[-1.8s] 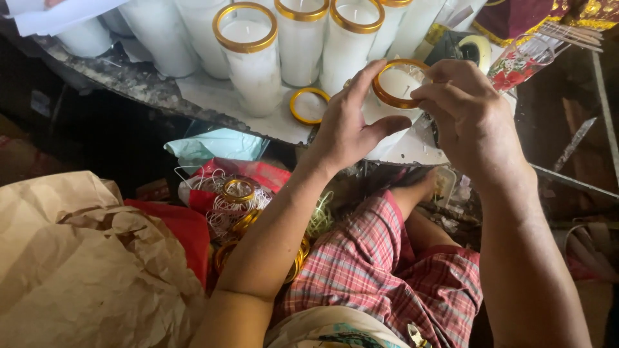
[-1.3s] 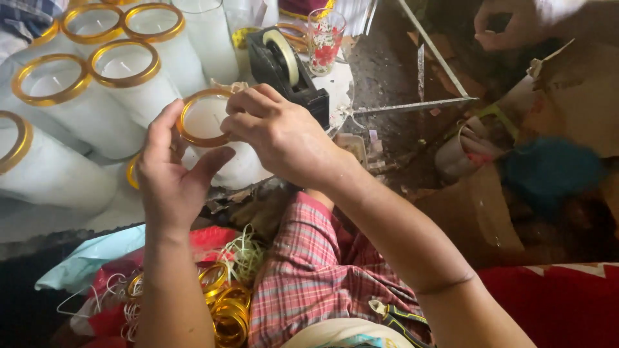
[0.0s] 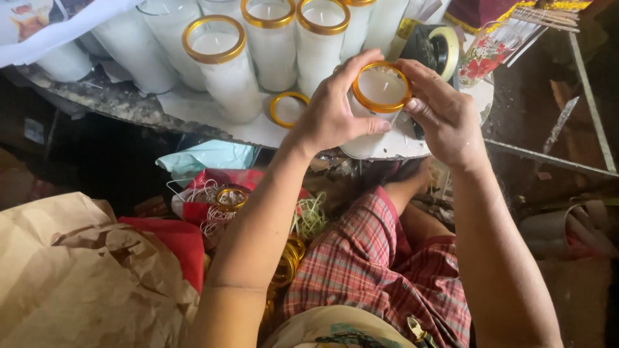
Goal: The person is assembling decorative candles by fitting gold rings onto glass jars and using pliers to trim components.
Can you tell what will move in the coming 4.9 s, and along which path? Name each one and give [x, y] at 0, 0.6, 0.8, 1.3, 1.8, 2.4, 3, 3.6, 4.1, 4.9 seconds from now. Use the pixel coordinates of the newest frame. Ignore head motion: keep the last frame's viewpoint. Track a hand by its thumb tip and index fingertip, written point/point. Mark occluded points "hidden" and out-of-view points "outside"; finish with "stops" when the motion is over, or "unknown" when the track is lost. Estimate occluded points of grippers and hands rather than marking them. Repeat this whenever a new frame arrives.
white candle in glass jar: [373, 114] [375, 113] [376, 112] [380, 112] [399, 107] [389, 108] [384, 108] [380, 111] [385, 119] [415, 112]
gold ring: [381, 87] [383, 87] [383, 89] [389, 88] [407, 79] [397, 82] [393, 81] [391, 85] [395, 85] [421, 87]
left hand: [389, 126]/[380, 53] [391, 124]/[372, 55] [396, 125]/[368, 60] [387, 130]/[396, 59] [414, 111]/[417, 58] [402, 113]/[411, 53] [389, 110]/[375, 54] [373, 113]/[380, 57] [393, 112]/[410, 65] [406, 115]/[430, 69]
right hand: [406, 103]/[403, 65] [407, 105]/[397, 89] [413, 107]/[405, 81] [433, 127]/[430, 102] [425, 141]/[422, 114] [419, 115]/[431, 78] [430, 164]/[437, 135] [418, 91]/[406, 77] [411, 104]/[411, 78] [407, 144]/[418, 116]

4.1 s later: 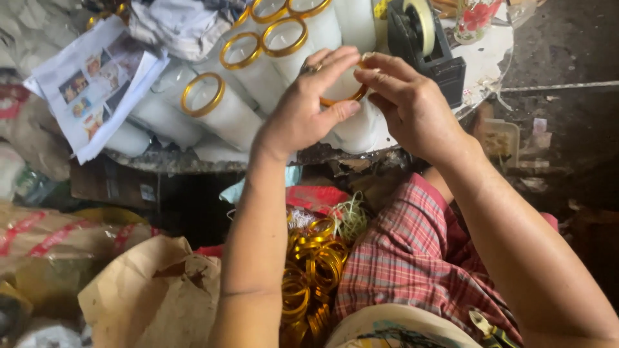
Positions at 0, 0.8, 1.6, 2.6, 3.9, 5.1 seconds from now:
white candle in glass jar: [352, 114] [368, 101] [340, 117] [336, 115] [327, 125] [559, 302]
gold ring: [341, 82] [357, 78] [333, 93] [325, 92] [370, 130] hidden
yellow and black pliers: [489, 331] [489, 331] [489, 331] [489, 331] [489, 331] outside
left hand: [357, 105]/[358, 56] [357, 108]/[371, 55] [354, 130]/[321, 68] [352, 117]/[322, 61] [339, 137]/[307, 100] [560, 335]/[574, 293]
right hand: [370, 92]/[356, 70] [390, 129]/[390, 99] [355, 78]/[349, 75] [345, 95]/[344, 71] [468, 248]/[468, 231] outside

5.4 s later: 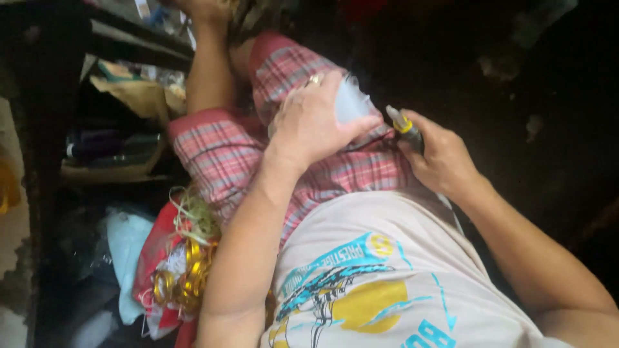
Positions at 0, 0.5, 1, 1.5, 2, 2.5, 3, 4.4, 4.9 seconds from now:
yellow and black pliers: [406, 129] [396, 124] [397, 123] [399, 123] [398, 124] [399, 123] [400, 124] [402, 124] [412, 113]
left hand: [379, 127]/[341, 93] [381, 121]/[342, 90] [383, 119]/[345, 90] [387, 116]/[343, 92] [384, 118]/[343, 93] [387, 118]/[346, 86] [388, 120]/[345, 93] [387, 112]/[351, 92] [385, 115]/[346, 94]
right hand: [400, 146]/[402, 112] [388, 140]/[393, 107] [389, 140]/[392, 107] [395, 141]/[391, 112] [395, 140]/[391, 116] [396, 143]/[395, 109] [395, 141]/[392, 115] [398, 142]/[396, 113] [406, 139]/[397, 122]

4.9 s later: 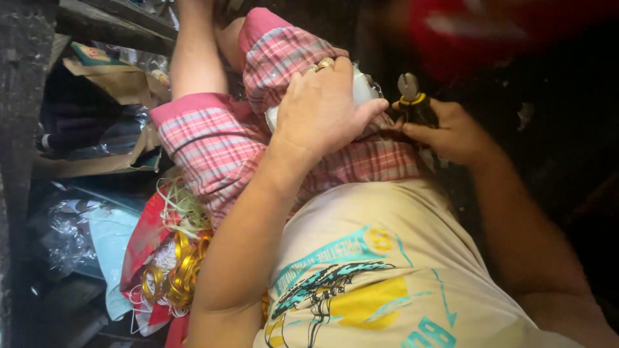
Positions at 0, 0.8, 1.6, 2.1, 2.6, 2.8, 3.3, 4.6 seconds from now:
white candle in glass jar: [331, 101] [329, 100] [329, 102] [331, 103] [333, 104] [340, 115] [334, 107] [335, 109]
yellow and black pliers: [414, 102] [401, 109] [403, 110] [403, 113] [409, 103] [415, 105] [401, 115] [407, 120]
left hand: [386, 103]/[345, 79] [386, 102]/[346, 79] [388, 104]/[347, 80] [390, 106]/[346, 67] [389, 132]/[344, 57] [375, 140]/[345, 89] [387, 112]/[348, 86] [392, 112]/[354, 89]
right hand: [405, 129]/[397, 111] [399, 128]/[397, 95] [400, 129]/[392, 100] [402, 129]/[401, 113] [403, 124]/[404, 102] [409, 127]/[410, 99] [399, 136]/[398, 99] [406, 137]/[403, 114]

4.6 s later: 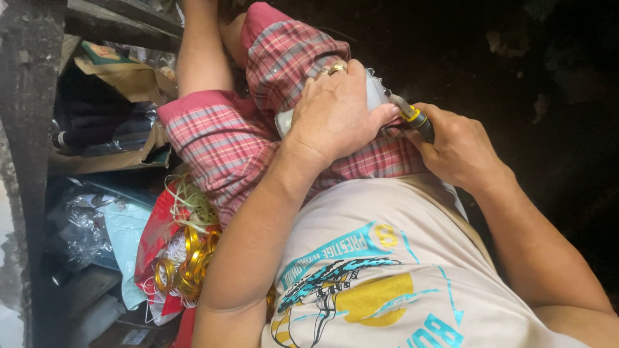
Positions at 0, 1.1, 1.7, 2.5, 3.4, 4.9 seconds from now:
left hand: [396, 109]/[357, 86] [387, 126]/[359, 72] [394, 108]/[356, 77] [403, 108]/[359, 77] [404, 110]/[362, 72] [409, 113]/[362, 63]
right hand: [411, 134]/[409, 110] [414, 129]/[414, 112] [402, 130]/[398, 99] [403, 131]/[411, 112] [405, 134]/[413, 120] [411, 134]/[423, 127]

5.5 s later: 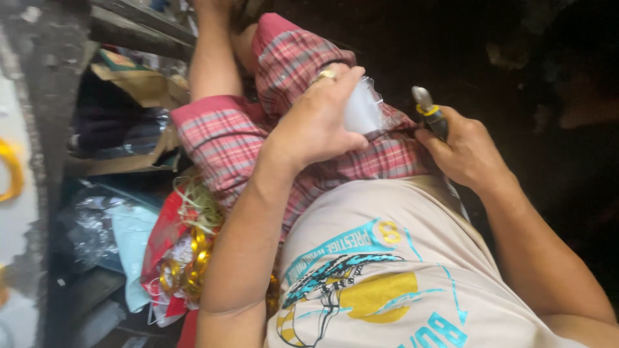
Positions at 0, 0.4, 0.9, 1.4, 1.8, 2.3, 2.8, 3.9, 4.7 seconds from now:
white candle in glass jar: [343, 111] [341, 81] [134, 162] outside outside outside outside outside outside
yellow and black pliers: [429, 111] [404, 122] [360, 161] [302, 208] [302, 208] [302, 208] [302, 208] [302, 208] hidden
left hand: [368, 145]/[362, 76] [371, 117]/[341, 35] [205, 171]/[72, 152] outside outside outside outside [9, 228]/outside outside
right hand: [424, 133]/[425, 118] [401, 141]/[397, 115] [381, 173]/[356, 141] [54, 171]/[26, 173] outside outside outside outside [64, 239]/[14, 218]

